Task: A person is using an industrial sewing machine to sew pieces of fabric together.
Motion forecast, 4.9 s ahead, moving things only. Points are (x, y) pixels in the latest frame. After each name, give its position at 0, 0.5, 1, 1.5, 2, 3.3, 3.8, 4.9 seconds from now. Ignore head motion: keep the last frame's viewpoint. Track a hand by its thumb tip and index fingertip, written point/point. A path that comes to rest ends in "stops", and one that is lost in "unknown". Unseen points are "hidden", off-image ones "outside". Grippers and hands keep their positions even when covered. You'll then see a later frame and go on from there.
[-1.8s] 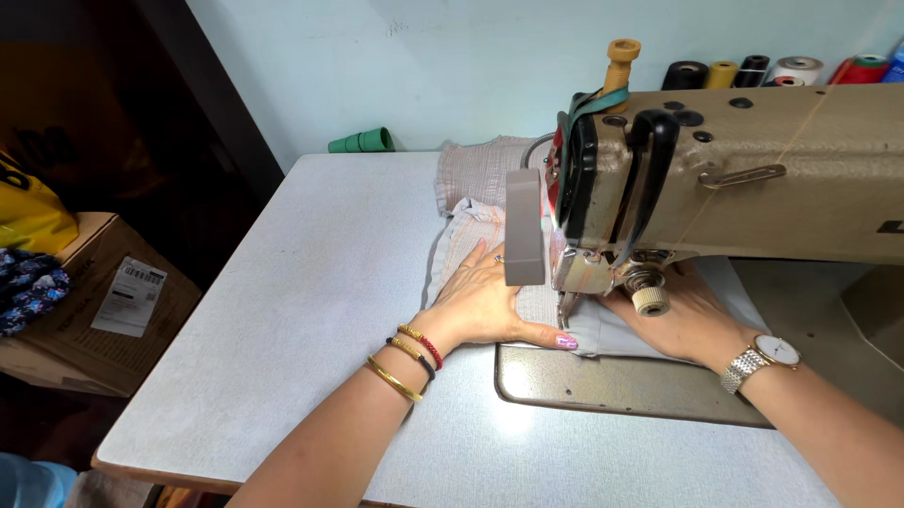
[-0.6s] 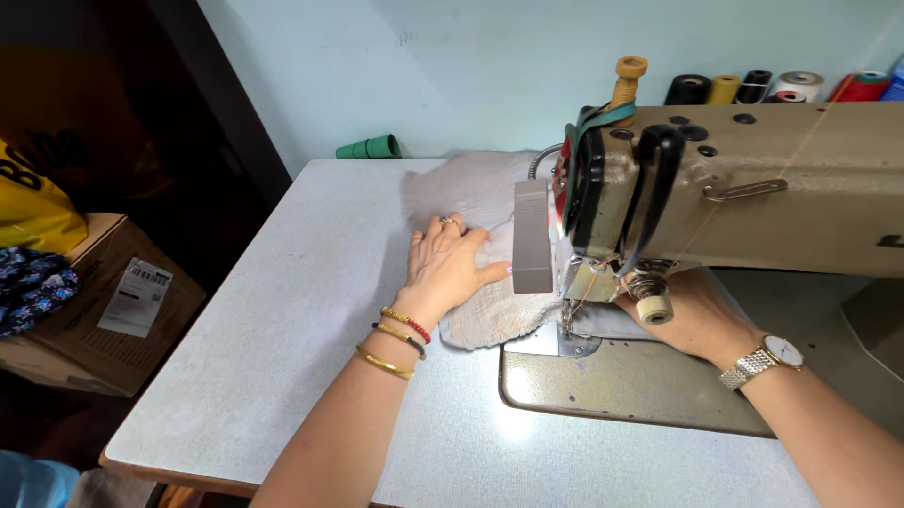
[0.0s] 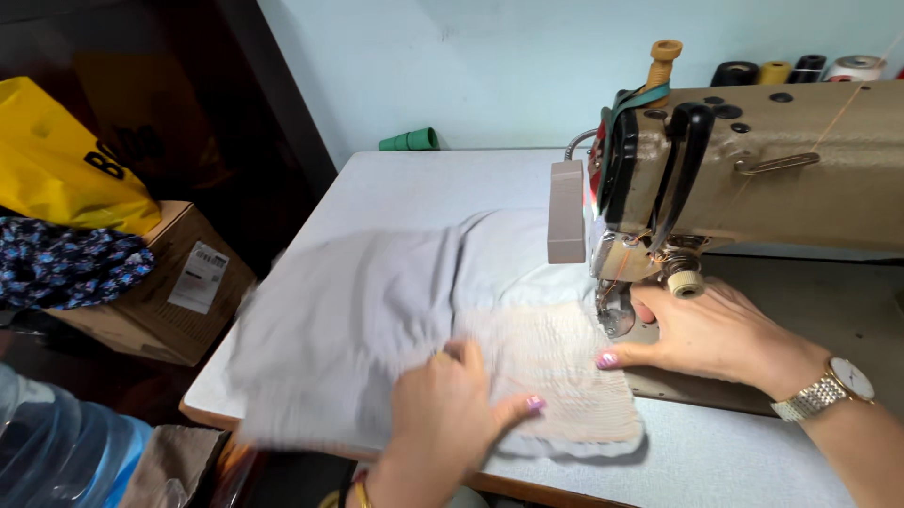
light gray garment with smocked band: (438, 332) (548, 403) (586, 425) (594, 430) (595, 420) (600, 387) (603, 388) (610, 390)
left hand: (543, 408)/(450, 353) (562, 410)/(553, 362) (606, 446)/(589, 328) (625, 429)/(584, 326) (619, 404)/(584, 309) (611, 322)/(585, 253) (595, 323)/(586, 289) (581, 328)/(589, 293)
right hand: (600, 362)/(659, 331) (663, 350)/(710, 330) (631, 394)/(649, 332) (641, 393)/(650, 325) (642, 370)/(647, 307) (605, 271)/(637, 279) (633, 306)/(638, 288) (649, 333)/(643, 288)

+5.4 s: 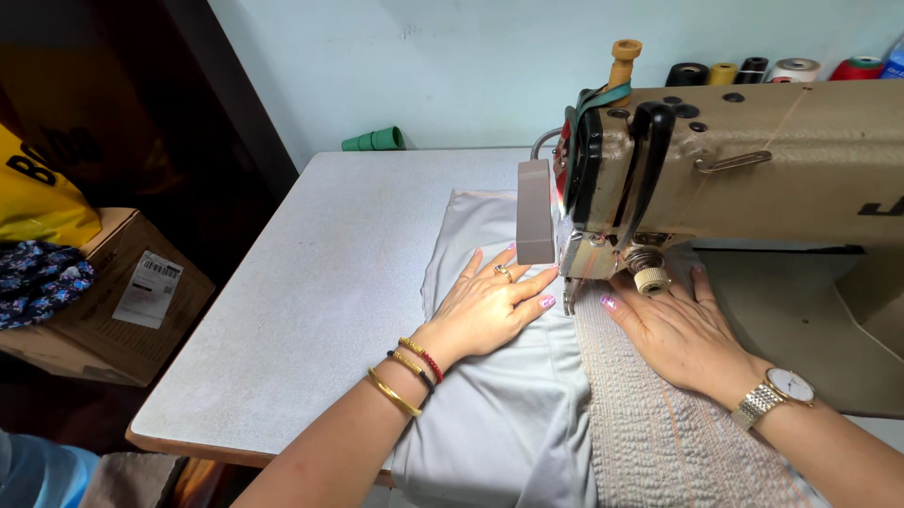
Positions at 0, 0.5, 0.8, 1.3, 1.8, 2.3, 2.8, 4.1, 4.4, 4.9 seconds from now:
light gray garment with smocked band: (579, 374) (577, 360) (577, 366) (577, 368) (576, 367) (577, 356) (573, 350) (565, 353) (568, 350) (569, 337)
left hand: (548, 300)/(557, 270) (550, 277)/(554, 264) (546, 288)/(546, 266) (547, 352)/(562, 328) (551, 357)/(559, 315) (546, 329)/(557, 290) (541, 301)/(560, 270) (552, 357)/(555, 312) (549, 354)/(553, 310) (548, 337)/(553, 293)
right hand: (612, 306)/(606, 282) (592, 276)/(599, 278) (596, 286)/(604, 276) (610, 363)/(605, 306) (611, 355)/(606, 301) (607, 333)/(605, 284) (605, 303)/(601, 280) (601, 368)/(595, 313) (604, 366)/(596, 311) (605, 346)/(595, 295)

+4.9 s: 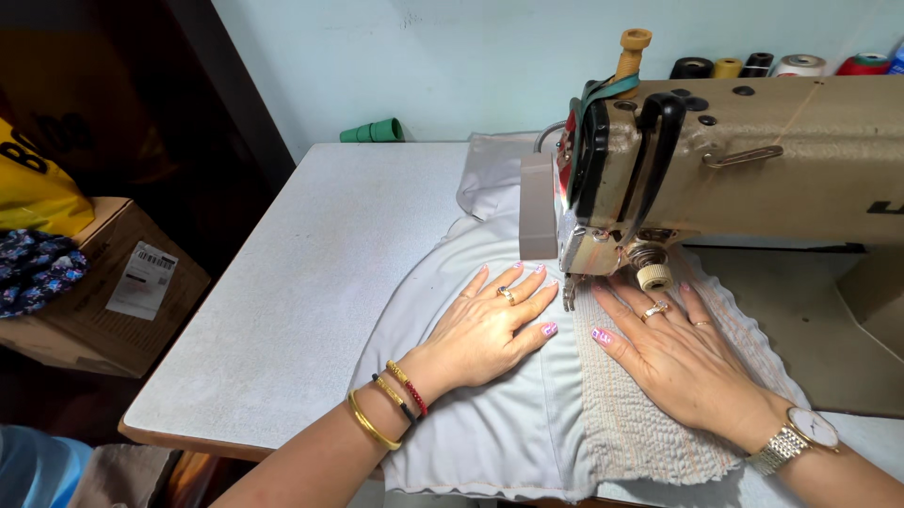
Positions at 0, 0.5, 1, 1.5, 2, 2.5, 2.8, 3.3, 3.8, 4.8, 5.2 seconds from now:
light gray garment with smocked band: (569, 332) (568, 320) (564, 304) (561, 290) (561, 290) (559, 282) (557, 275) (551, 266) (540, 261) (520, 239) (481, 245)
left hand: (549, 331)/(554, 288) (548, 310)/(555, 271) (545, 280)/(558, 267) (547, 278)/(549, 262) (545, 328)/(556, 303) (544, 316)/(555, 291) (547, 298)/(553, 275) (545, 273)/(547, 265) (550, 261)/(550, 255) (526, 237)/(531, 205) (513, 253)/(489, 223)
right hand: (606, 341)/(596, 290) (604, 320)/(595, 277) (599, 294)/(591, 266) (586, 271)/(600, 275) (597, 333)/(594, 284) (599, 322)/(594, 275) (596, 296)/(598, 285) (572, 263)/(594, 280) (578, 253)/(597, 271) (597, 272)/(610, 288) (602, 285)/(650, 308)

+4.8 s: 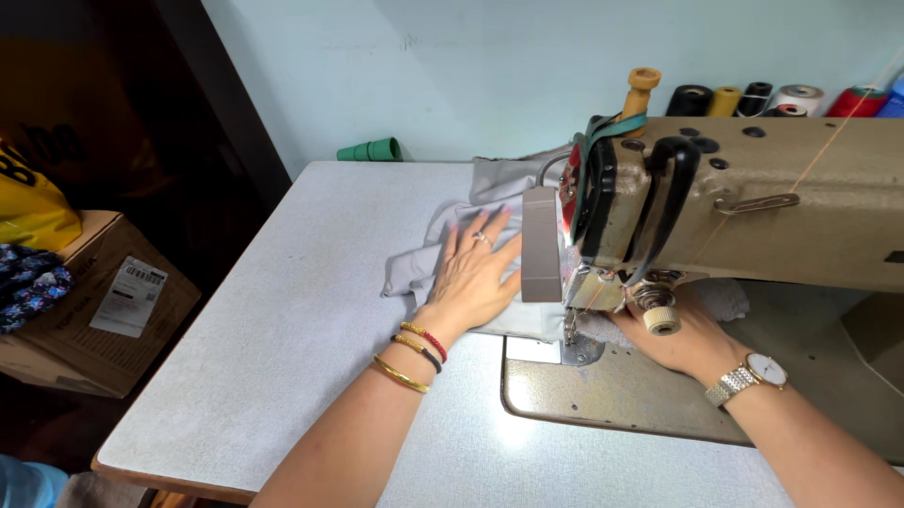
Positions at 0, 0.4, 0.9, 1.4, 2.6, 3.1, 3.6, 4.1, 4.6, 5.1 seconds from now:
light gray garment with smocked band: (520, 268) (479, 273) (439, 354) (427, 425) (510, 452) (518, 453) (528, 448) (536, 439) (536, 424) (532, 413)
left hand: (526, 267)/(531, 233) (512, 284)/(488, 250) (519, 426)/(493, 445) (522, 439)/(555, 382) (610, 496)/(578, 389) (605, 469)/(572, 371) (601, 439)/(557, 340) (606, 408)/(557, 318) (602, 369)/(555, 292) (597, 352)/(550, 298)
right hand: (600, 306)/(613, 322) (606, 322)/(657, 349) (590, 385)/(634, 365) (584, 409)/(598, 363) (619, 427)/(601, 364) (620, 413)/(601, 353) (629, 381)/(604, 328) (631, 352)/(606, 308) (625, 329)/(607, 290) (620, 310)/(607, 281)

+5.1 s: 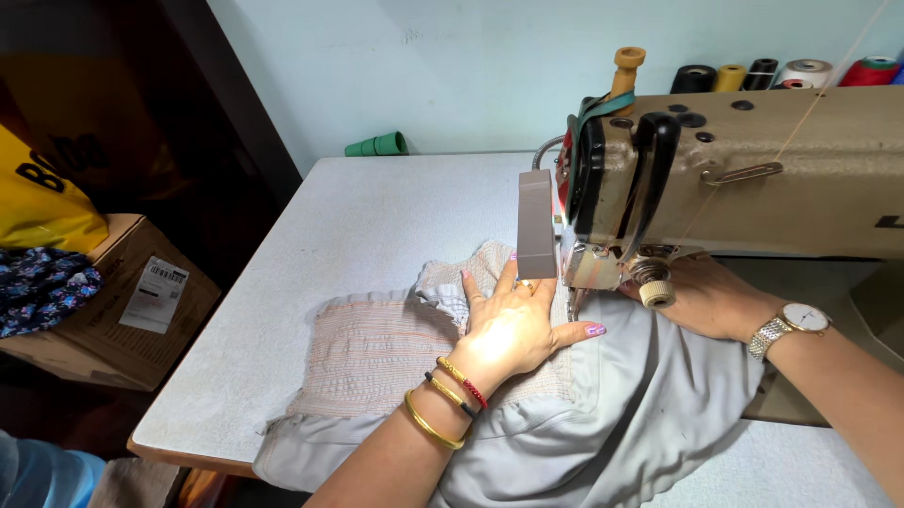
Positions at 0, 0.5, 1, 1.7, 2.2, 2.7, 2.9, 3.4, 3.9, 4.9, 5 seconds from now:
light gray garment with smocked band: (537, 388) (546, 389) (563, 403) (590, 391) (589, 391) (588, 386) (588, 381) (589, 376) (588, 370) (586, 359) (588, 357)
left hand: (596, 326)/(552, 278) (571, 363)/(544, 303) (524, 474)/(462, 457) (583, 426)/(558, 355) (596, 435)/(557, 353) (600, 421)/(552, 337) (597, 411)/(551, 332) (596, 391)/(551, 317) (593, 368)/(552, 300) (589, 324)/(549, 269) (582, 329)/(541, 279)
right hand: (621, 287)/(609, 261) (580, 380)/(607, 309) (619, 457)/(628, 348) (640, 418)/(643, 343) (670, 399)/(647, 335) (686, 376)/(657, 324) (687, 374)/(656, 320) (683, 349)/(660, 304) (673, 325)/(656, 284) (668, 295)/(664, 278) (656, 309)/(662, 292)

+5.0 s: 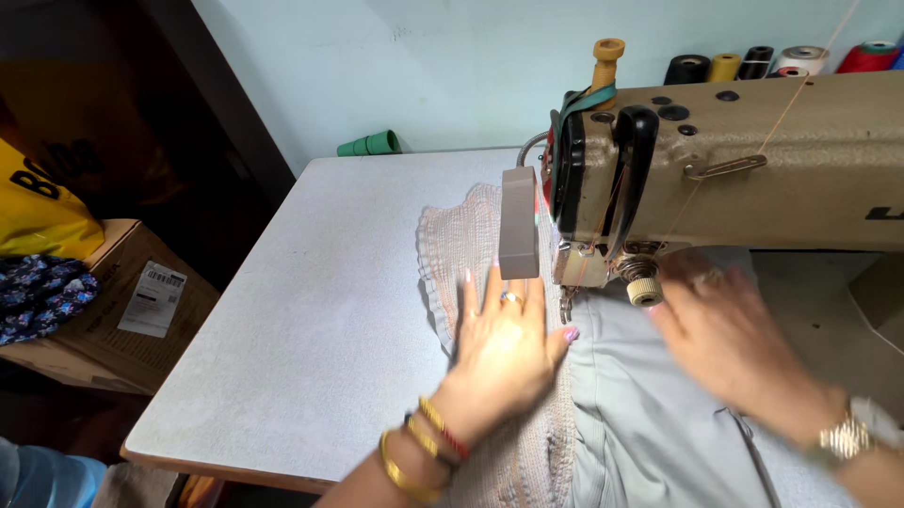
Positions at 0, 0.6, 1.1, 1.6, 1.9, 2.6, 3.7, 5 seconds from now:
light gray garment with smocked band: (582, 356) (579, 361) (577, 356) (577, 349) (578, 344) (575, 337) (575, 320) (560, 290)
left hand: (575, 327)/(534, 277) (581, 402)/(551, 326) (579, 387)/(547, 308) (577, 357)/(546, 286) (576, 337)/(546, 271) (579, 359)/(557, 290) (565, 388)/(542, 289) (561, 354)/(553, 270)
right hand: (651, 305)/(658, 288) (599, 406)/(603, 332) (611, 374)/(601, 312) (611, 343)/(600, 291) (605, 319)/(597, 286) (598, 343)/(588, 296) (607, 369)/(605, 308) (598, 313)/(615, 311)

